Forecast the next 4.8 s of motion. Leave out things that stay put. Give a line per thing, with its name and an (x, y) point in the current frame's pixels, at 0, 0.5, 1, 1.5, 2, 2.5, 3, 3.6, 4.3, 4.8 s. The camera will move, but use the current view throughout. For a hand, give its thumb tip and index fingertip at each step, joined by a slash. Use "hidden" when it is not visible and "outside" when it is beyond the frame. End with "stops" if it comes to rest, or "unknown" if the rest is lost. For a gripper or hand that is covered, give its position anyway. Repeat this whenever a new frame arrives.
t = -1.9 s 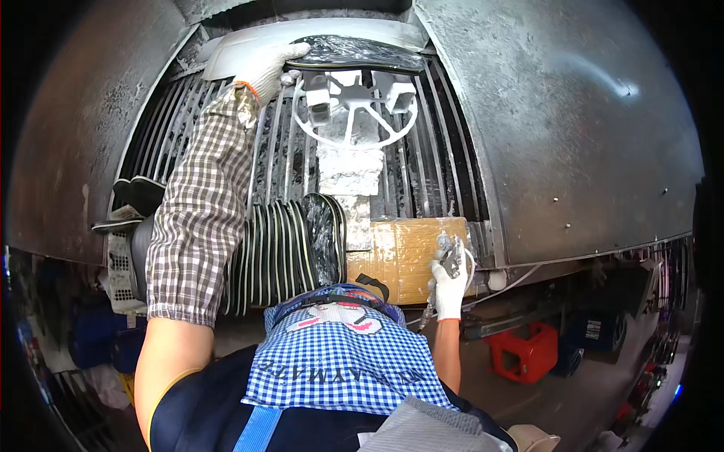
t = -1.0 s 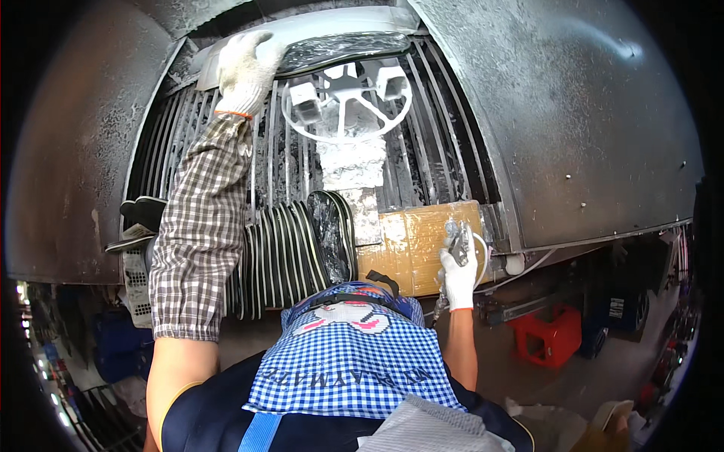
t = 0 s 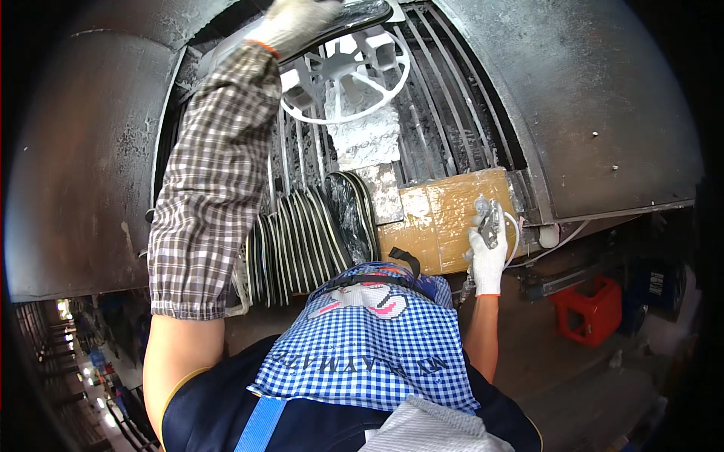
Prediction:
metal spray gun: (488, 221) (488, 220) (481, 201) (483, 204) (484, 207) stops
plastic-covered shoe sole stack: (328, 27) (323, 31) (330, 20) (344, 23) (364, 19) (329, 24) (324, 25) (327, 24) (323, 21) (309, 29)
left hand: (334, 1)/outside (354, 36)/(339, 23) (351, 30)/(345, 27) (372, 25)/(364, 22) (387, 19)/(390, 15) (328, 18)/(344, 7) (339, 21)/(335, 26) (342, 15)/(343, 18) (359, 6)/(351, 9) (269, 91)/(278, 94)
right hand: (473, 234)/(494, 206) (473, 232)/(494, 203) (467, 220)/(481, 188) (464, 220)/(478, 190) (472, 229)/(490, 198) (470, 224)/(495, 194) (468, 224)/(493, 193) (470, 225)/(496, 195) (469, 228)/(494, 198) (468, 217)/(487, 191)

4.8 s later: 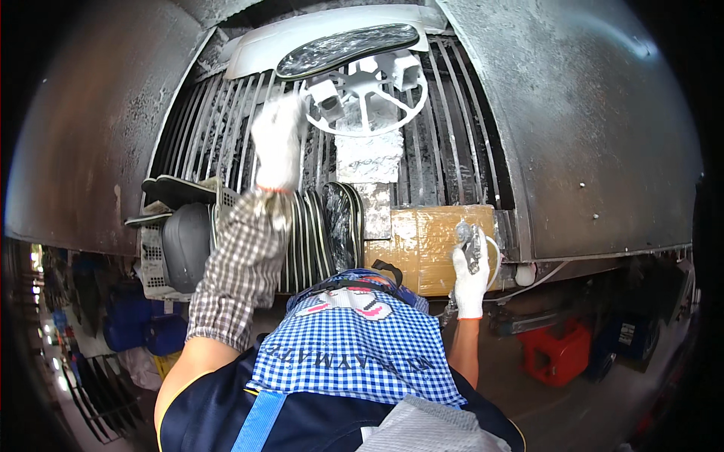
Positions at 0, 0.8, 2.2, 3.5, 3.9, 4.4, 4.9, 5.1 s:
metal spray gun: (471, 246) (369, 124) (439, 104) (473, 94) (484, 99) (507, 118) (512, 132) (512, 128)
plastic-covered shoe sole stack: (347, 50) (347, 50) (347, 50) (353, 52) (359, 50) (367, 49) stops
left hand: (298, 101)/(304, 106) (355, 131)/(368, 125) (366, 128)/(378, 129) (353, 128)/(370, 127) (340, 127)/(356, 126) (316, 123)/(330, 124) (298, 114)/(309, 113) (316, 123)/(328, 121)
right hand: (455, 251)/(476, 229) (344, 153)/(355, 94) (415, 111)/(435, 79) (455, 95)/(472, 72) (465, 102)/(481, 76) (499, 119)/(512, 96) (499, 137)/(507, 110) (499, 133)/(506, 108)

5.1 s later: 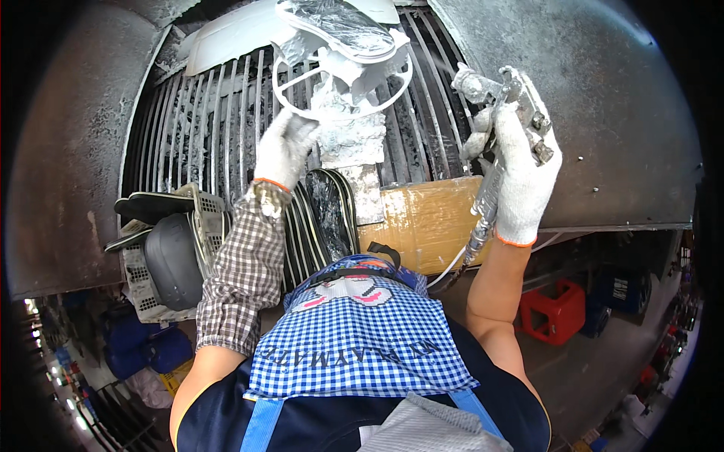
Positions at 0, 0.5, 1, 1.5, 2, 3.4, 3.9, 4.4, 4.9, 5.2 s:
metal spray gun: (515, 106) (497, 102) (453, 104) (453, 102) (461, 87) (480, 88) (501, 102) (522, 109) (516, 105) (519, 117)
left hand: (286, 110)/(299, 107) (293, 112)/(316, 110) (262, 108)/(291, 101) (248, 106)/(273, 101) (241, 104)/(266, 99) (262, 110)/(296, 103) (247, 109)/(277, 103) (257, 108)/(280, 104) (286, 107)/(313, 106) (267, 108)/(297, 106)
right hand: (503, 113)/(506, 84) (490, 107)/(489, 79) (435, 120)/(439, 81) (428, 120)/(435, 78) (441, 96)/(448, 62) (462, 94)/(467, 64) (482, 111)/(490, 78) (503, 116)/(513, 85) (505, 112)/(512, 81) (507, 126)/(513, 93)

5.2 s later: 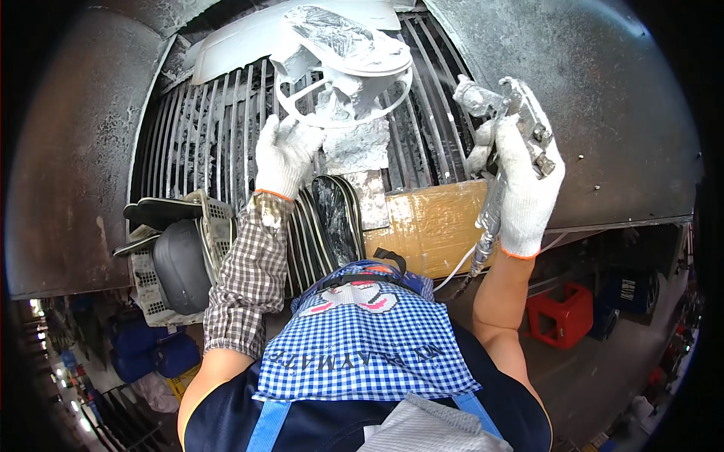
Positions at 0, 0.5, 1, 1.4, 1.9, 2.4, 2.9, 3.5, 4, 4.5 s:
metal spray gun: (516, 118) (495, 134) (439, 89) (448, 69) (480, 86) (404, 94) (474, 77) (489, 107) (507, 120) (476, 108)
plastic-covered shoe sole stack: (346, 40) (335, 39) (326, 48) (328, 43) (328, 40) (330, 36) (326, 29) (332, 31) (338, 35) (333, 38)
left hand: (271, 116)/(301, 114) (244, 110)/(267, 108) (281, 124)/(313, 123) (265, 120)/(297, 117) (249, 111)/(278, 106) (248, 108)/(274, 105) (295, 113)/(327, 107) (275, 117)/(308, 112) (268, 118)/(293, 115) (285, 119)/(319, 116)
right hand: (503, 127)/(509, 95) (487, 143)/(484, 110) (418, 103)/(420, 69) (428, 75)/(434, 49) (464, 89)/(478, 61) (381, 115)/(390, 73) (454, 84)/(466, 55) (484, 118)/(483, 80) (501, 129)/(498, 96) (469, 115)/(464, 80)

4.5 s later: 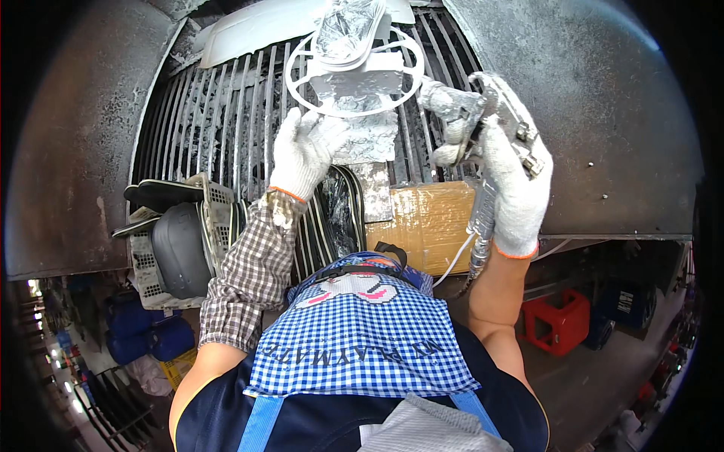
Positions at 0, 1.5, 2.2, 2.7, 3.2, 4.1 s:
metal spray gun: (496, 118) (482, 129) (496, 131) (484, 101) (493, 110) (516, 182)
left hand: (293, 108)/(328, 106) (247, 90)/(274, 87) (244, 86)/(271, 82) (308, 99)/(331, 101) (299, 100)/(322, 101) (351, 55)/(352, 52)
right hand: (488, 125)/(486, 87) (462, 139)/(475, 99) (480, 138)/(492, 102) (469, 109)/(478, 68) (480, 116)/(488, 76) (517, 178)/(527, 155)

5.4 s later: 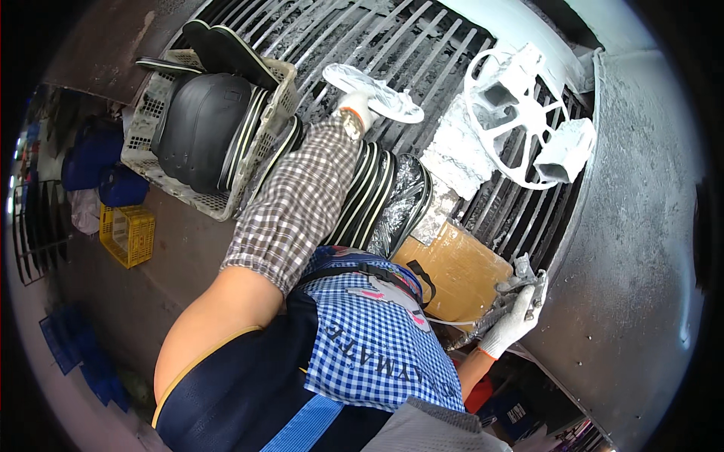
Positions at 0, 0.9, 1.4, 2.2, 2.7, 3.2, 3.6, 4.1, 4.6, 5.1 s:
metal spray gun: (529, 287) (525, 290) (520, 296) (510, 299) (511, 302) stops
plastic-covered shoe sole stack: (373, 93) (375, 92) (416, 119) stops
plastic-covered shoe sole stack: hidden hidden (377, 204) (411, 213) (565, 109) (544, 81) (544, 84) (544, 84) (558, 97) (553, 94)
single black plastic-covered sole: (402, 206) (402, 206) (402, 206) (421, 220) stops
left hand: (372, 90)/(374, 83) (365, 87)/(359, 83) (398, 170)/(403, 152) (440, 191)/(454, 178) (532, 48)/(535, 32) (512, 24)/(514, 13) (506, 30)/(505, 19) (504, 31)/(502, 15) (557, 136)/(564, 106) (564, 113)/(557, 103)
right hand: (530, 286)/(540, 274) (527, 286)/(539, 275) (518, 294)/(531, 282) (507, 298)/(520, 290) (508, 301)/(520, 293) (512, 302)/(525, 294) stops

